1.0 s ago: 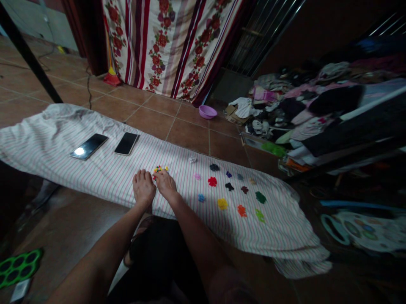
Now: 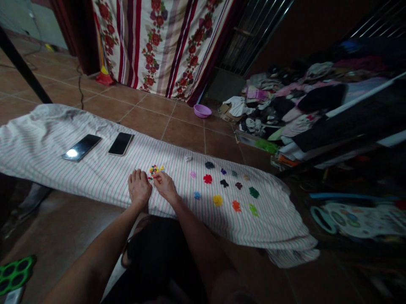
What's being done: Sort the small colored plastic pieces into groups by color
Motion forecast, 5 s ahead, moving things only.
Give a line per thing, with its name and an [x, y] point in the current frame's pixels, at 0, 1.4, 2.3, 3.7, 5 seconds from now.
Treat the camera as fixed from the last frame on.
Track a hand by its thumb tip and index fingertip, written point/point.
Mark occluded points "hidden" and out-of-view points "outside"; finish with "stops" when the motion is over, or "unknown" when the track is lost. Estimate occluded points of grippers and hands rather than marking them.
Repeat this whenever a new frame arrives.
small red plastic piece: [154, 177] [210, 182] [211, 181] hidden hidden
small red plastic piece: [150, 178] [150, 178] [150, 178] [150, 178] [172, 175]
right hand: [155, 179]/[153, 178] [211, 184]/[209, 181] [213, 184]/[211, 183] [151, 180]/[150, 175] [173, 178]/[171, 175]

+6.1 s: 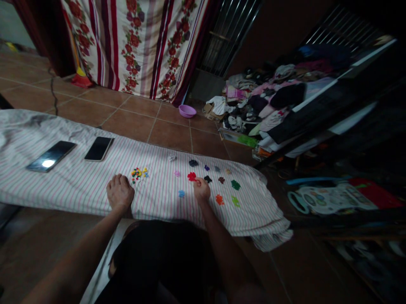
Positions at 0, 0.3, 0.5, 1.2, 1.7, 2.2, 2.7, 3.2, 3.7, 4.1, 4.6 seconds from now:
right hand: [197, 183]/[195, 179] [198, 181]/[197, 179] [197, 180]/[196, 178] [198, 181]/[195, 179] [197, 179]/[195, 177] [184, 175]/[182, 173] [153, 178]/[148, 176] [142, 178]/[138, 175] stops

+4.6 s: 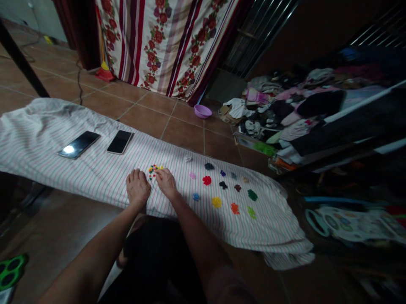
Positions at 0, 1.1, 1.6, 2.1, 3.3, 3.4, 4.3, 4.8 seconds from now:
small green plastic piece: [155, 171] [214, 189] [249, 198] [257, 198] [257, 200] [253, 198] hidden hidden
right hand: [157, 174]/[154, 171] [216, 193]/[213, 189] [250, 202]/[247, 199] [262, 201]/[257, 197] [260, 204]/[257, 200] [256, 202]/[252, 198] [190, 190]/[183, 187] [165, 177]/[159, 173]

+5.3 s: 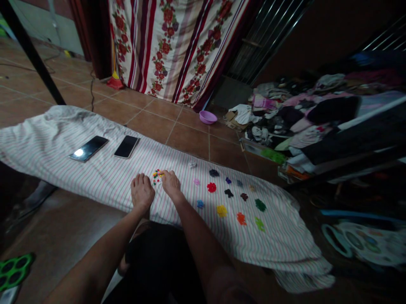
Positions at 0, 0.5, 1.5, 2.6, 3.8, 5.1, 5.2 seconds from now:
small green plastic piece: [161, 175] [161, 174] [170, 180] [222, 198] [264, 210] stops
right hand: [164, 176]/[161, 173] [164, 176]/[161, 174] [172, 183]/[170, 181] [224, 201]/[220, 198] [268, 215]/[264, 210] stops

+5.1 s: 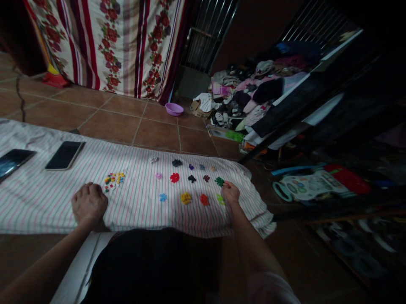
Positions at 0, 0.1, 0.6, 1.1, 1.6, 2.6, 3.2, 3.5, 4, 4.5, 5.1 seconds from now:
small green plastic piece: [223, 183] [223, 184] [215, 182] [217, 180] hidden hidden hidden hidden hidden hidden hidden
small green plastic piece: hidden hidden hidden hidden hidden hidden hidden [109, 175] [110, 174] [120, 173] [146, 178]
right hand: [225, 186]/[223, 182] [225, 187]/[223, 183] [217, 185]/[213, 183] [217, 187]/[214, 182] [201, 181]/[197, 178] [118, 179]/[111, 177] [111, 175]/[107, 176] [111, 175]/[106, 177] [113, 175]/[109, 174] [122, 174]/[119, 175] [150, 181]/[145, 178]

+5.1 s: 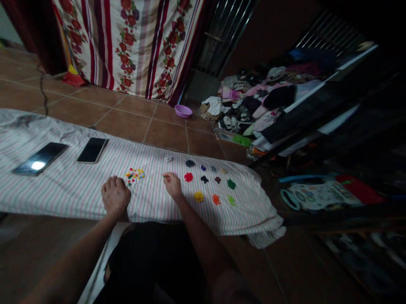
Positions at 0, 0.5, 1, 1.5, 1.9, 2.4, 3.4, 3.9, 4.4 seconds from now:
small green plastic piece: [164, 176] [200, 179] [232, 188] [235, 188] [237, 189] hidden hidden hidden hidden
small yellow plastic piece: hidden hidden hidden hidden hidden hidden [144, 175] [143, 175] [154, 181]
right hand: [167, 179]/[162, 176] [201, 183]/[200, 180] [232, 189]/[231, 187] [235, 188]/[236, 188] [237, 190]/[239, 189] unknown

